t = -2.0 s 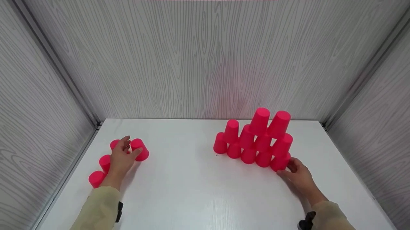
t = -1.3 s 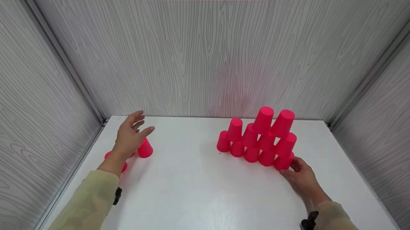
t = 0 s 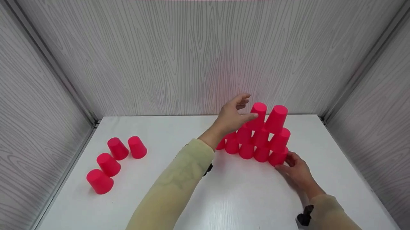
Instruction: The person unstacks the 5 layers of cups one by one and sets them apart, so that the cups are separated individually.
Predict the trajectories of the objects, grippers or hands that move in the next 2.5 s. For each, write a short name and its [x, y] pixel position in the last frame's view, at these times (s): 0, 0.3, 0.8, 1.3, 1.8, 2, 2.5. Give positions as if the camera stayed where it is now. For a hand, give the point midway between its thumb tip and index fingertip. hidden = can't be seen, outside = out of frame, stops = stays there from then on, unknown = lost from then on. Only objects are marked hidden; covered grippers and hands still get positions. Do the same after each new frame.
red plastic cup: [258, 115] [258, 115] [258, 115] [257, 114] [231, 112] [215, 114] [183, 123]
left hand: [251, 102] [253, 106] [257, 108] [256, 107] [230, 106] [212, 107] [179, 115]

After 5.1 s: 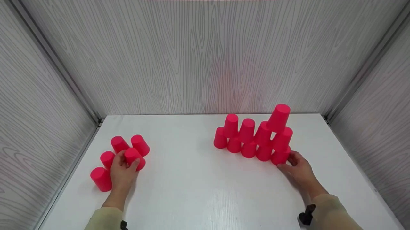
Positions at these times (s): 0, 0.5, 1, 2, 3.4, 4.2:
red plastic cup: [279, 118] [279, 118] [279, 118] [279, 118] [281, 115] [252, 110]
left hand: [130, 152] [130, 152] [136, 136] [255, 98] [281, 106] [251, 101]

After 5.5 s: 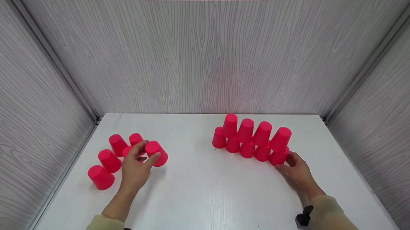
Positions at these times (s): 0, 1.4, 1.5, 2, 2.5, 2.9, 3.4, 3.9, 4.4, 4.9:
red plastic cup: [156, 153] [129, 175] [129, 175] [125, 172] stops
red plastic cup: [230, 125] [230, 125] [230, 125] [230, 125] [230, 125] [230, 125] [230, 125] [230, 125] [227, 123] [204, 121]
left hand: [152, 145] [122, 167] [122, 167] [120, 160] [159, 132] [197, 115] [223, 110] [229, 114] [227, 113] [202, 110]

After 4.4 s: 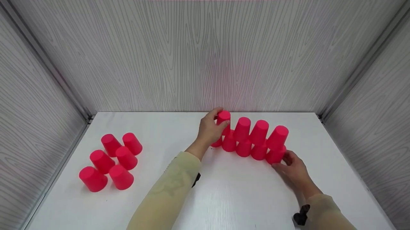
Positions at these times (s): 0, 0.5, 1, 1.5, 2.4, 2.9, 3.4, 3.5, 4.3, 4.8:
red plastic cup: [224, 122] [200, 120] [170, 130] [157, 139] [155, 144] stops
left hand: [223, 112] [197, 108] [166, 119] [153, 128] [151, 133] [151, 132] [149, 130] [150, 128] [205, 109] [237, 114]

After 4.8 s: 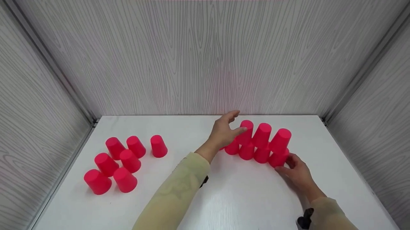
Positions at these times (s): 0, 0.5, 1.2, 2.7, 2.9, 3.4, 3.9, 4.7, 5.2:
red plastic cup: [245, 132] [245, 132] [242, 129] [160, 148] [157, 155] [154, 161] stops
left hand: [240, 117] [245, 121] [241, 121] [157, 140] [153, 145] [150, 151] [150, 151] [150, 145] [184, 123]

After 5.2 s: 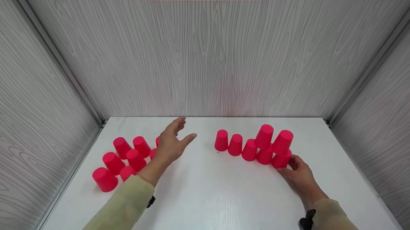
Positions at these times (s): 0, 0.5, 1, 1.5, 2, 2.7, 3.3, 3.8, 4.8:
red plastic cup: [264, 137] [264, 137] [264, 137] [267, 135] [259, 132] [206, 141] [170, 162] [154, 173] [155, 176]
left hand: [188, 123] [242, 114] [263, 124] [266, 128] [258, 124] [204, 132] [166, 153] [151, 165] [151, 162]

